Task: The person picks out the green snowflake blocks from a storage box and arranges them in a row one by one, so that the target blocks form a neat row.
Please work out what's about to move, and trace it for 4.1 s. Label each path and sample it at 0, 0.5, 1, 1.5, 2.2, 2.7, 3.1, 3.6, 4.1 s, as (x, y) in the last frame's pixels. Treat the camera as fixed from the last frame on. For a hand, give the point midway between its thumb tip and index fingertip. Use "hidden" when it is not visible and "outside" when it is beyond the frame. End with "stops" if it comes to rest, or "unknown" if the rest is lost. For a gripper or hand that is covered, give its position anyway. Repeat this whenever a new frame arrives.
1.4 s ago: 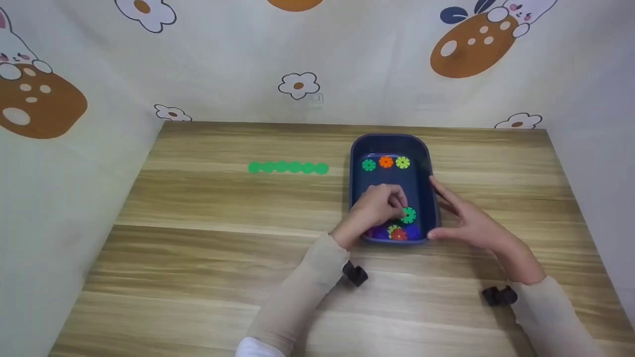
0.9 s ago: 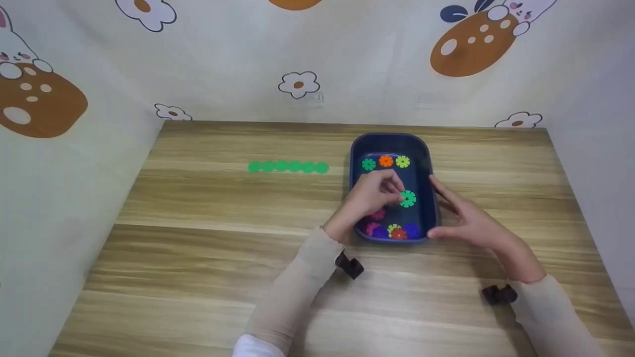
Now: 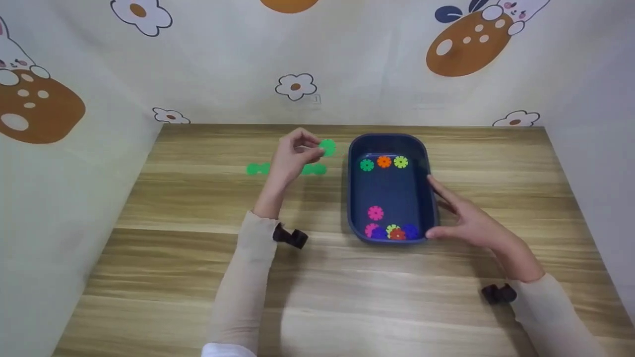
green snowflake block: (327, 148) (261, 141) (239, 158) (235, 166) (239, 169) stops
left hand: (318, 149) (253, 145) (229, 162) (226, 170) (228, 171) (225, 169) (235, 157) (270, 140) (329, 142)

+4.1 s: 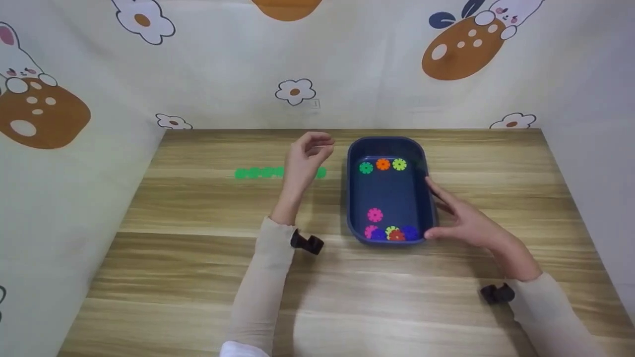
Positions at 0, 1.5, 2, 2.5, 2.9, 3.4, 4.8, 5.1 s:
green snowflake block: (366, 168) (396, 190) (394, 197) (399, 194) (406, 190) (395, 169) (272, 141) (248, 150)
left hand: (328, 145) (391, 192) (389, 199) (392, 192) (398, 187) (386, 167) (263, 144) (240, 153)

